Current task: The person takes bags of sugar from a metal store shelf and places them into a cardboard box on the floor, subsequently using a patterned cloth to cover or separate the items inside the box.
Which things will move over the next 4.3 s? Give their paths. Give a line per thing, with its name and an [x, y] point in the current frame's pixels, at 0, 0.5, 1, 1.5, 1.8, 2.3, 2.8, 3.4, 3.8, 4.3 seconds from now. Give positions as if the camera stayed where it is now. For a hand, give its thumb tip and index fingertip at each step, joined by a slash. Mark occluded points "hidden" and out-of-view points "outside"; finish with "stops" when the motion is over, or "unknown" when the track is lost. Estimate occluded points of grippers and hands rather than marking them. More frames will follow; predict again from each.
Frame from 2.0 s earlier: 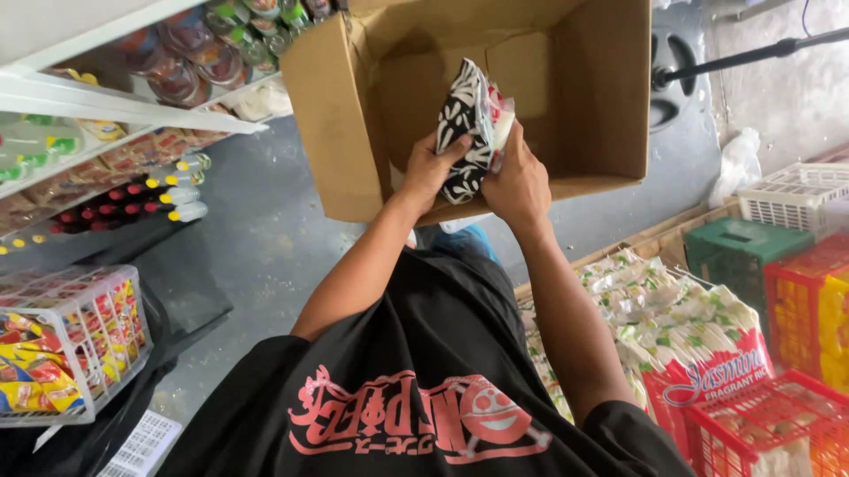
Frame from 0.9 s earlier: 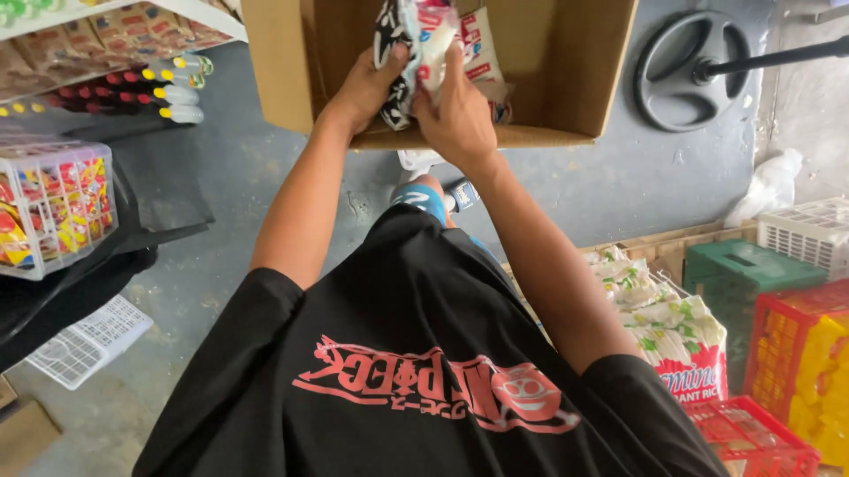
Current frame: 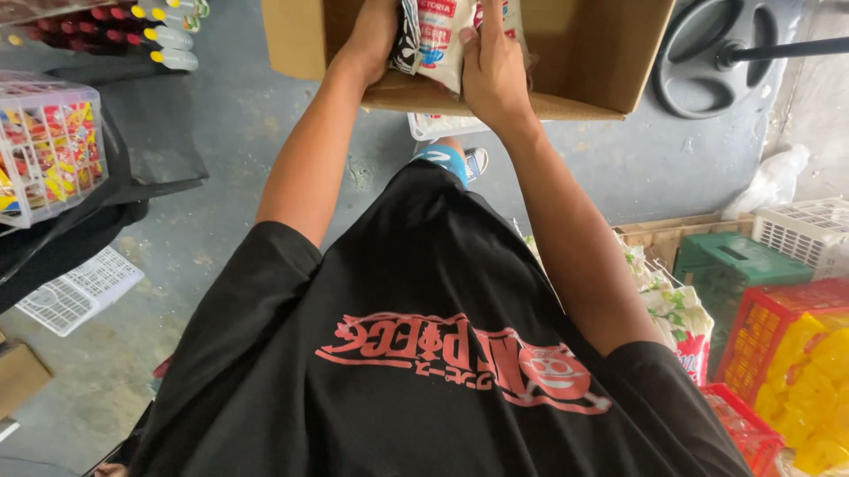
black-and-white patterned cloth: [406, 33] [413, 44] [408, 49] [406, 60] [418, 65] [407, 63] [396, 2] [406, 39] stops
white sugar bag with red and blue label: [444, 37] [447, 52] [437, 61] [453, 62] [462, 71] [455, 59] [447, 47] [448, 73] [440, 73] [438, 66]
left hand: outside [429, 19]/[438, 15] [414, 8]/[426, 34] [405, 32]/[437, 40] [432, 70]/[439, 34] [416, 24]/[434, 30] outside [418, 21]/[430, 4] outside/[421, 4] [414, 13]/outside
right hand: [470, 32]/outside [458, 42]/[476, 8] [441, 46]/[459, 18] [476, 33]/[470, 24] [482, 33]/[479, 36] [466, 46]/[474, 23] [456, 58]/[468, 20] [492, 32]/[460, 26] [477, 37]/[458, 26] [425, 107]/[459, 14]

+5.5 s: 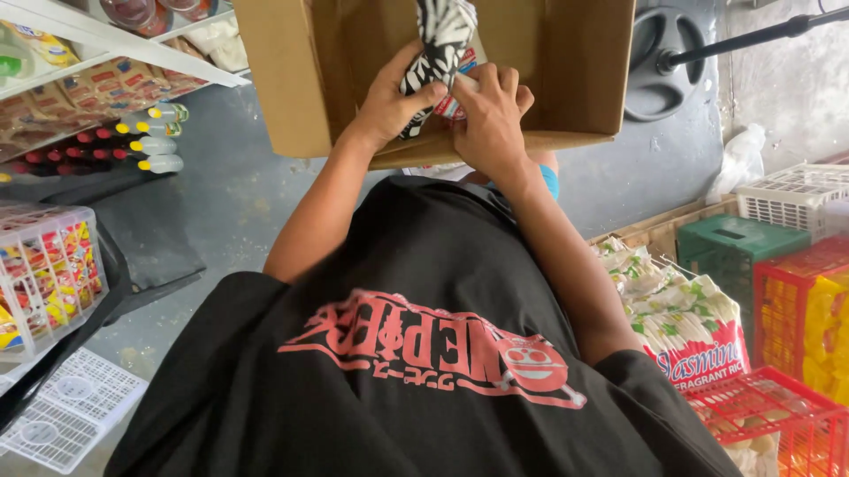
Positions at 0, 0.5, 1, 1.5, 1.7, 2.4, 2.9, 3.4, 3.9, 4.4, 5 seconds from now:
black-and-white patterned cloth: [436, 56] [426, 58] [428, 46] [438, 45] [440, 45] [412, 36] [454, 69] [423, 51] [422, 57] [431, 47] [416, 25]
white sugar bag with red and blue label: [459, 90] [455, 108] [454, 105] [457, 104] [456, 104] [451, 104] [459, 113] [454, 95] [463, 89] [466, 85] [458, 80]
left hand: [440, 81]/[436, 41] [437, 76]/[425, 57] [441, 75]/[422, 63] [446, 85]/[427, 67] [445, 85]/[426, 67] [424, 66]/[406, 61] [453, 106]/[450, 71] [436, 73]/[433, 67] [430, 68]/[432, 71] [439, 72]/[444, 59] [446, 56]/[430, 39]
right hand: [463, 122]/[447, 76] [465, 126]/[463, 62] [468, 125]/[461, 73] [472, 122]/[462, 79] [470, 120]/[462, 80] [468, 123]/[458, 86] [463, 125]/[461, 102] [466, 105]/[503, 48] [455, 106]/[475, 91] [454, 104]/[468, 77] [454, 112]/[469, 63]

